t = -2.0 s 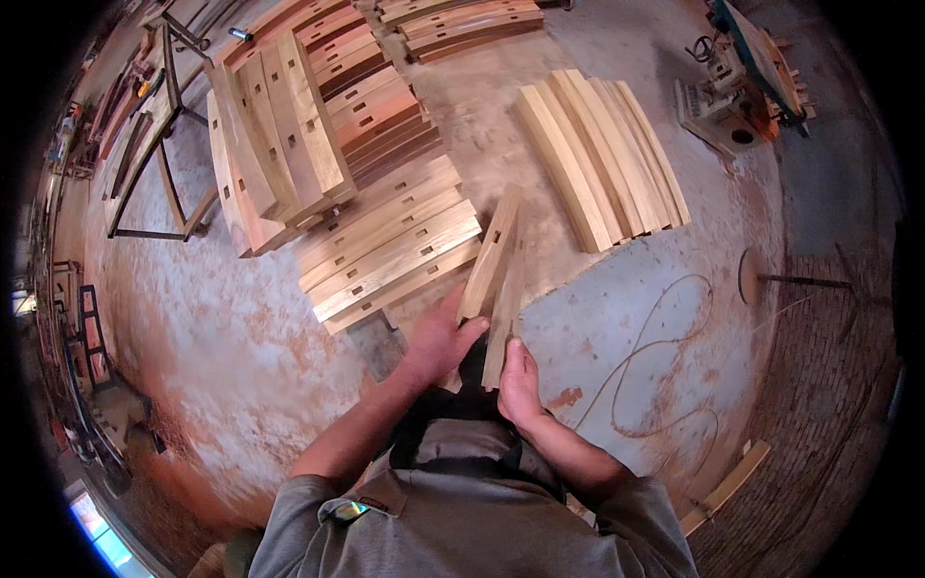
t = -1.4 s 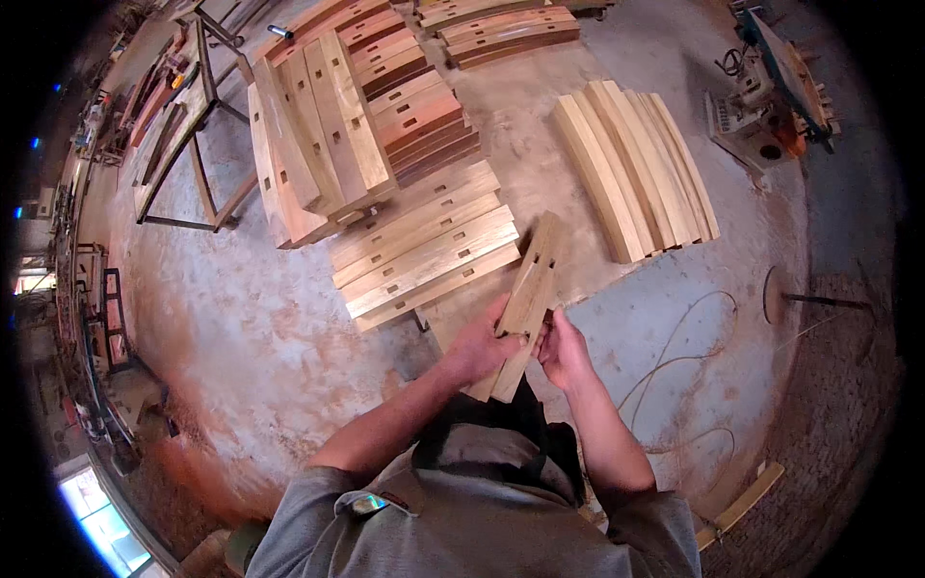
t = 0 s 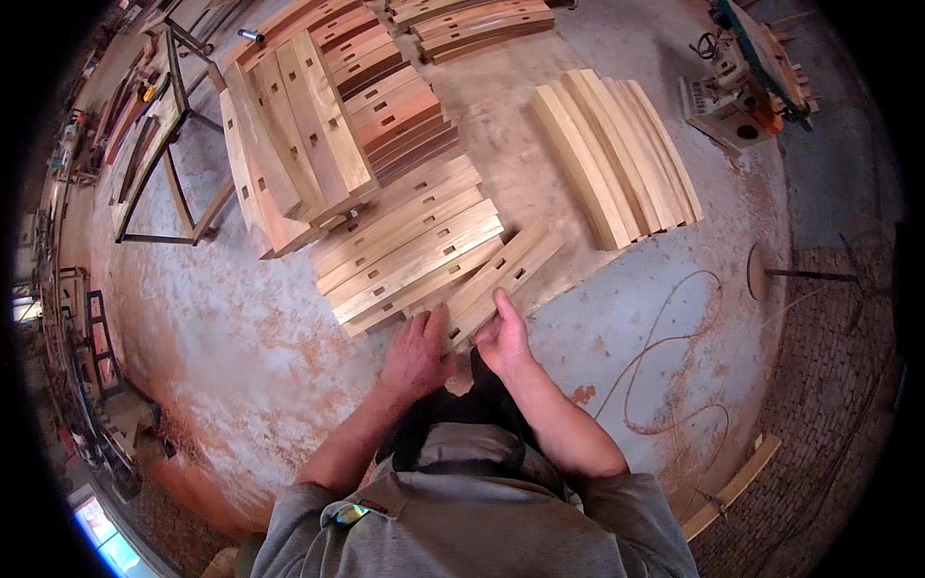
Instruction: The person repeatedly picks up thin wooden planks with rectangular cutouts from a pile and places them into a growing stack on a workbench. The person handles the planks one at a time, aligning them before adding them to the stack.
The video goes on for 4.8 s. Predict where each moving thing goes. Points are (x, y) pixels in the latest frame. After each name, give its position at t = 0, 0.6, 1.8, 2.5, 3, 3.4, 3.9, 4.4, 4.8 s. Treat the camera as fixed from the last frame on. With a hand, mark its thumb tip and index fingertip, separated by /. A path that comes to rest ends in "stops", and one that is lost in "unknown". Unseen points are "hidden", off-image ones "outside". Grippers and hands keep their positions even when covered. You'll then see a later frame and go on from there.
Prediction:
grey-brown slotted plank: (502, 290) (456, 282) (406, 134) (418, 266) (400, 218) (409, 213) (411, 204) (410, 197) (416, 190)
tan slotted plank: (484, 282) (454, 288) hidden hidden hidden hidden hidden hidden hidden
left hand: (448, 354)/(440, 308) (399, 325)/(402, 296) (395, 346)/(384, 301) (426, 343)/(411, 292) (363, 270)/(357, 243) (362, 262)/(357, 233) (360, 247)/(356, 227) (370, 237)/(366, 213) (372, 238)/(368, 214)
right hand: (500, 290)/(485, 283) (445, 283)/(439, 282) (438, 236)/(434, 209) (441, 272)/(441, 265) (471, 295)/(465, 296) (472, 303)/(465, 304) (429, 290)/(423, 298) stops

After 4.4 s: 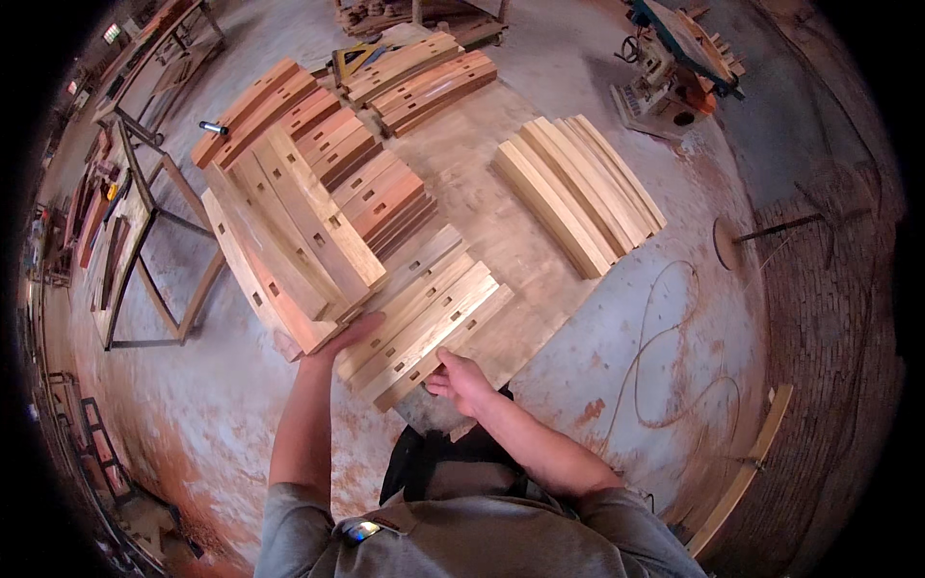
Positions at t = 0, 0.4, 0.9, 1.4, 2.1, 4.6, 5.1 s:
grey-brown slotted plank: (406, 272) (408, 265) (411, 266) (411, 264) (429, 254) (496, 350) (496, 350)
bunch of three pale slotted planks: (431, 332) (431, 332) (431, 332) (431, 332) (431, 332) (456, 311) (461, 317)
left hand: (378, 317)/(367, 295) (379, 318)/(368, 294) (384, 316)/(370, 292) (383, 315)/(370, 292) (409, 292)/(392, 267) (406, 374)/(406, 370) (415, 376)/(412, 367)
right hand: (442, 350)/(432, 358) (438, 349)/(429, 359) (440, 348)/(430, 360) (446, 345)/(440, 352) (476, 332)/(470, 339) (507, 243)/(509, 233) (509, 239)/(506, 242)

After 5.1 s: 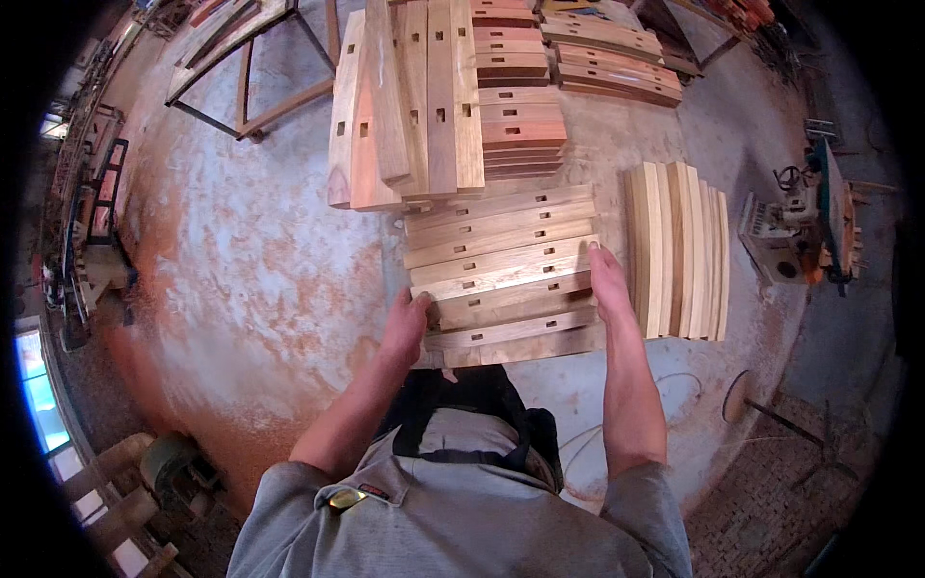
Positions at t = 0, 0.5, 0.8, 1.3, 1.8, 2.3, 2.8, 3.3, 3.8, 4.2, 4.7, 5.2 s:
grey-brown slotted plank: (513, 329) (513, 329) (513, 329) (513, 329) (513, 329) (513, 329) (513, 329) (513, 329) (523, 324) (529, 306) (526, 214) (520, 203)
bunch of three pale slotted planks: (504, 277) (502, 277) (504, 277) (502, 282) (508, 268) (502, 218) (509, 214) stops
left hand: (427, 298)/(428, 289) (425, 291)/(428, 278) (421, 285)/(428, 277) (421, 295)/(427, 284) (416, 284)/(422, 275) (411, 231)/(415, 231) (411, 227)/(417, 224) (434, 329)/(425, 301) (476, 346)/(480, 321) (464, 330)/(467, 301) (452, 245)/(456, 215) (458, 233)/(457, 200)
right hand: (595, 244)/(588, 245) (585, 244)/(583, 246) (590, 244)/(584, 243) (589, 243)/(581, 244) (618, 228)/(612, 228) (597, 180)/(592, 191) (608, 186)/(602, 192) (564, 334)/(557, 332) (536, 337)/(527, 340) (535, 327)/(526, 324) (534, 337)/(525, 334) (536, 328)/(528, 326)

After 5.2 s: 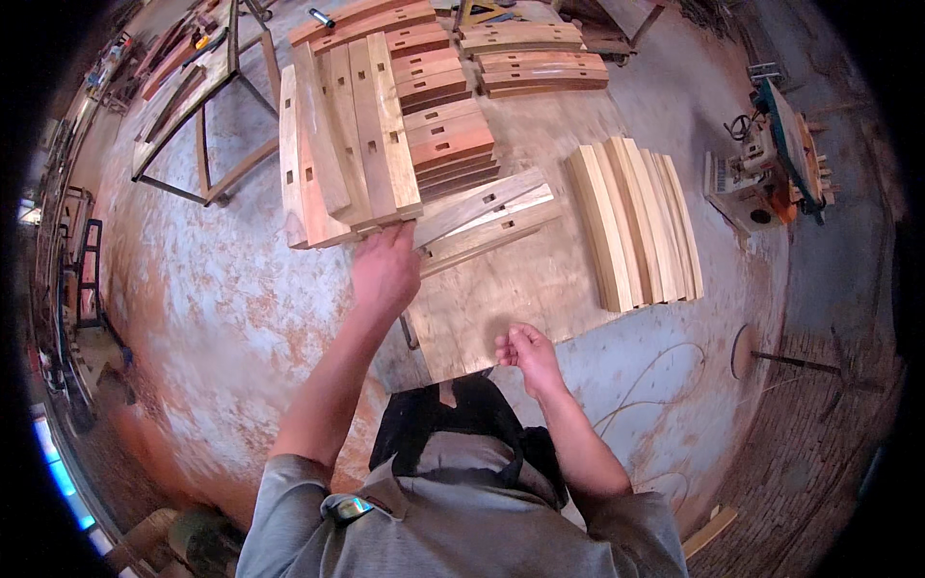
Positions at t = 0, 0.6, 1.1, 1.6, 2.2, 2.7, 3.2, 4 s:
grey-brown slotted plank: (462, 211) (454, 215) (427, 200) stops
bunch of three tan and brown slotted planks: (367, 124) (367, 124) (367, 124) (367, 124) (369, 120) (371, 123) (390, 136) (432, 178)
left hand: (416, 252)/(409, 222) (425, 255)/(413, 222) (335, 289)/(314, 261) (340, 302)/(325, 276) (321, 265)/(305, 230) (351, 246)/(334, 204) (372, 219)/(345, 191) (430, 212)/(442, 208)
right hand: (512, 328)/(505, 328) (516, 324)/(509, 324) (483, 231)/(484, 220) (414, 192)/(438, 180) (391, 213)/(433, 197) (395, 203)/(435, 197) (423, 216)/(461, 202) (476, 268)/(504, 247)

